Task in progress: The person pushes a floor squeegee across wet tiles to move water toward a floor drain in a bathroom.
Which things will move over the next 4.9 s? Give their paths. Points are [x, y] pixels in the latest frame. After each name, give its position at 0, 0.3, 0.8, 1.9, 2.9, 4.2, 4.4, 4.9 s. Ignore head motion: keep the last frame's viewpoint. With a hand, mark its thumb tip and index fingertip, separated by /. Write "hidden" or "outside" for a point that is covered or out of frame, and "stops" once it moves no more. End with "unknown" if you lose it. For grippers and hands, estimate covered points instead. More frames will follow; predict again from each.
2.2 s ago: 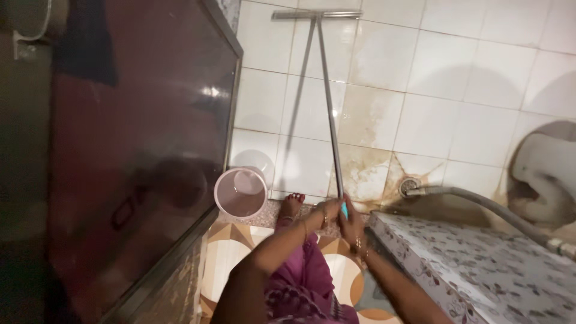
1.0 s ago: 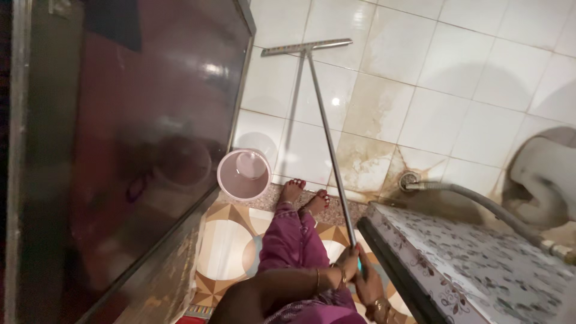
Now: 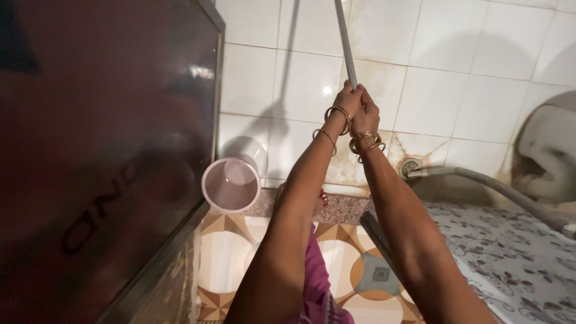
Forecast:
long-handled metal floor squeegee: [345, 38] [363, 53] [388, 78] [349, 126] [325, 174] [292, 190] [290, 196] [308, 214]
left hand: [361, 87]/[353, 82] [374, 96]/[366, 85] [389, 147]/[377, 129] [351, 231]/[346, 226] [326, 290]/[326, 302] [278, 241]/[288, 244] [273, 244]/[281, 250] [259, 309]/[271, 318]
right hand: [354, 95]/[361, 86] [371, 106]/[377, 96] [387, 154]/[389, 146] [347, 249]/[355, 235] [315, 308]/[330, 282] [369, 291]/[362, 280] [374, 306]/[364, 299] [268, 316]/outside

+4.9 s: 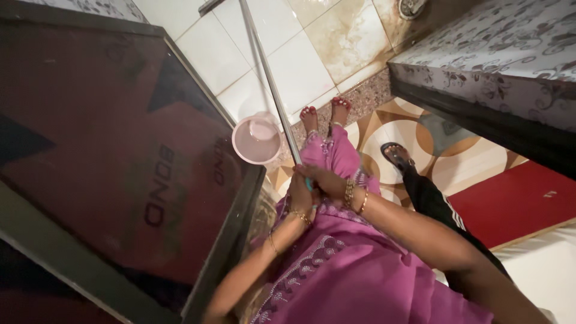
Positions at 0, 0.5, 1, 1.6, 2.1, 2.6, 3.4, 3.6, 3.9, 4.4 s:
long-handled metal floor squeegee: [269, 79] [271, 75] [257, 77] [253, 82] [254, 85] [242, 67] [269, 60] [281, 93] [282, 68] [296, 13]
left hand: [297, 169]/[313, 172] [297, 161]/[307, 172] [279, 162]/[288, 167] [270, 169]/[280, 173] [276, 169]/[284, 172] [268, 141]/[274, 138] [270, 138]/[282, 141] [270, 178]/[279, 183] [272, 163]/[280, 171] [288, 40]/[299, 54]
right hand: [299, 166]/[303, 179] [303, 161]/[299, 170] [282, 160]/[278, 165] [325, 143]/[317, 148] [275, 177]/[279, 165] [275, 150]/[270, 155] [276, 145]/[270, 145] [274, 184]/[269, 184] [273, 168]/[270, 173] [297, 42]/[288, 50]

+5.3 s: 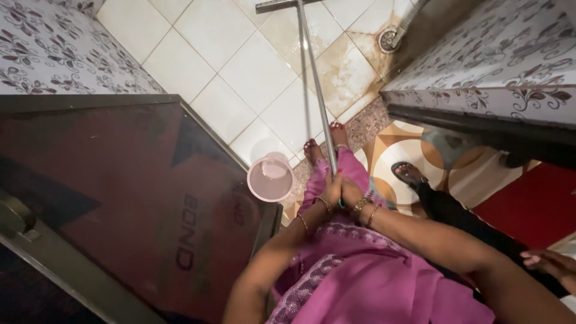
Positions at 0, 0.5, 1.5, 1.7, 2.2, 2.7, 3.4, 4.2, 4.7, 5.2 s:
long-handled metal floor squeegee: [320, 95] [317, 57] [330, 78] [330, 45] outside [351, 37] [346, 50] [339, 59] [324, 62] [321, 60]
left hand: [341, 168]/[339, 163] [328, 101]/[326, 105] [351, 159]/[340, 149] [344, 123]/[338, 124] [356, 32]/[347, 38] [351, 117]/[345, 114] [338, 119]/[342, 121] [348, 141]/[354, 147] [345, 150]/[355, 154] [328, 93]/[338, 94]
right hand: [340, 178]/[333, 182] [332, 108]/[327, 117] [350, 166]/[343, 169] [343, 127]/[332, 134] [355, 32]/[344, 47] [351, 123]/[343, 129] [331, 130]/[337, 128] [340, 150]/[346, 147] [338, 147]/[341, 144] [329, 96]/[335, 97]

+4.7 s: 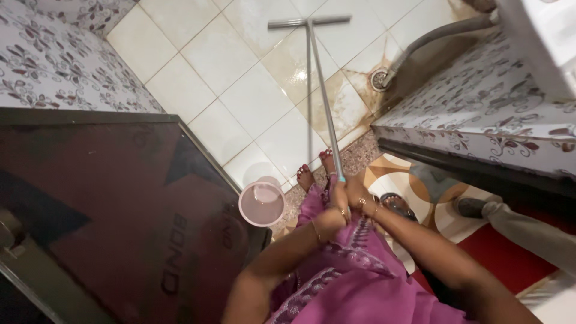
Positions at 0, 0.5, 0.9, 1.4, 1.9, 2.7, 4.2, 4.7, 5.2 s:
long-handled metal floor squeegee: [326, 101] [324, 99] [314, 118] [296, 76] [298, 74] [303, 114] [305, 110] [316, 104] [320, 101]
left hand: [343, 185]/[353, 189] [329, 130]/[338, 131] [343, 205]/[355, 205] [318, 135]/[329, 135] [323, 130]/[333, 129] [333, 176]/[344, 175] [327, 175]/[326, 172] [225, 175]/[231, 164] [220, 180]/[225, 168]
right hand: [337, 182]/[340, 179] [329, 133]/[335, 133] [348, 206]/[340, 192] [320, 139]/[326, 138] [323, 132]/[326, 124] [332, 183]/[333, 177] [331, 166]/[329, 168] [354, 171]/[355, 176] [363, 167]/[365, 172]

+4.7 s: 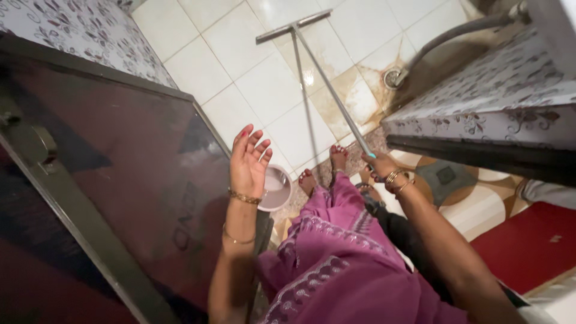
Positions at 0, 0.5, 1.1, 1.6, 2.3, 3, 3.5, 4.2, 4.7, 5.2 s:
long-handled metal floor squeegee: [330, 89] [335, 86] [338, 104] [336, 98] [316, 102] [317, 106] [319, 109] [315, 112] [312, 107] [312, 107]
left hand: [244, 138]/[250, 129] [245, 132]/[250, 122] [237, 127]/[245, 118] [242, 133]/[249, 121] [345, 159]/[341, 175] [332, 180]/[337, 186] [319, 185]/[323, 191] [320, 187]/[325, 194] [322, 175]/[328, 180] [328, 169]/[327, 177]
right hand: [363, 157]/[364, 162] [372, 153]/[374, 159] [372, 164]/[376, 172] [372, 158]/[373, 160] [341, 163]/[335, 174] [332, 187]/[332, 174] [313, 192]/[316, 177] [313, 193]/[313, 180] [320, 181]/[320, 169] [327, 172]/[329, 156]

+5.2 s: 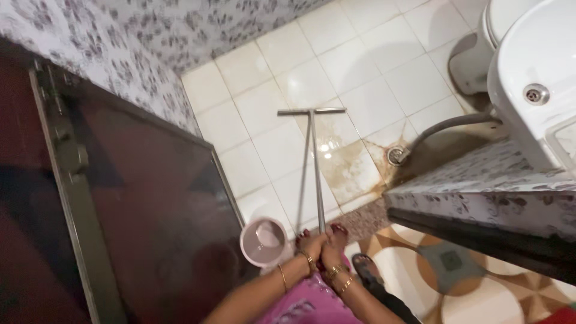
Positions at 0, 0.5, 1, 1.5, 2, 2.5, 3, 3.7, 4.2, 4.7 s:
left hand: [328, 234]/[327, 243] [334, 224]/[340, 232] [333, 221]/[342, 230] [335, 224]/[345, 234] [334, 222]/[344, 234] [337, 227]/[346, 233] [336, 225]/[344, 236] stops
right hand: [327, 237]/[330, 222] [327, 226]/[324, 219] [328, 227]/[323, 226] [333, 233]/[328, 230] [332, 229]/[327, 232] [332, 230]/[327, 234] [334, 232]/[329, 229] [332, 236]/[328, 226] stops

